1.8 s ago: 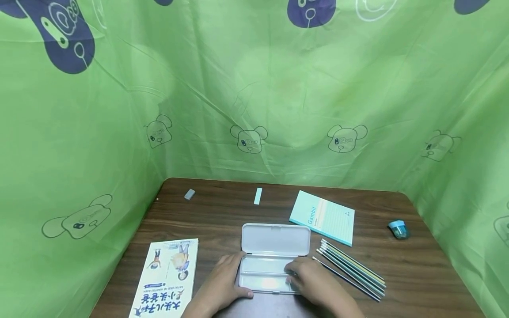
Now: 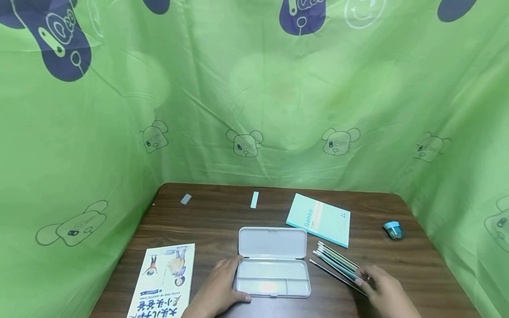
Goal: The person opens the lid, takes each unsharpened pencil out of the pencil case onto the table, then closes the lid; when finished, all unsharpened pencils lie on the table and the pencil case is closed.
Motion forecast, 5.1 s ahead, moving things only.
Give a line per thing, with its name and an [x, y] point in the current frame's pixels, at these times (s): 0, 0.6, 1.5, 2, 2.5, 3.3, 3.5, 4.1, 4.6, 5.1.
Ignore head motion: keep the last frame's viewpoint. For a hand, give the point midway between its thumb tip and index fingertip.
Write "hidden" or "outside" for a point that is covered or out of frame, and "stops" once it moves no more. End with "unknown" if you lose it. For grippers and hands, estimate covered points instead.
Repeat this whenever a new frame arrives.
translucent white pencil case: [273, 264] [273, 264] [273, 264] [273, 264] [273, 265] [271, 275] [270, 276] stops
left hand: [246, 280] [246, 279] [246, 280] [246, 280] [246, 280] [249, 276] [253, 270] [262, 270] stops
right hand: [355, 281] [352, 286] [346, 280] [314, 243] [303, 242] [295, 273] [286, 266] unknown

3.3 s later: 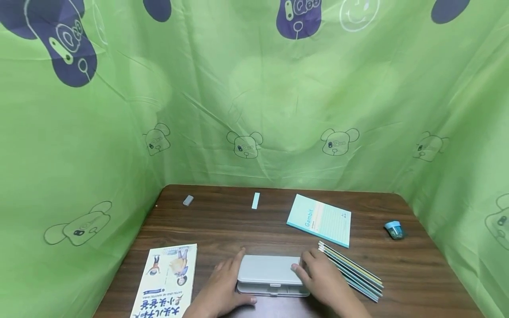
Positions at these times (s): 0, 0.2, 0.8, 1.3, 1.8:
left hand: [250, 275] [254, 270] [263, 269] stops
right hand: [295, 272] [286, 265] unknown

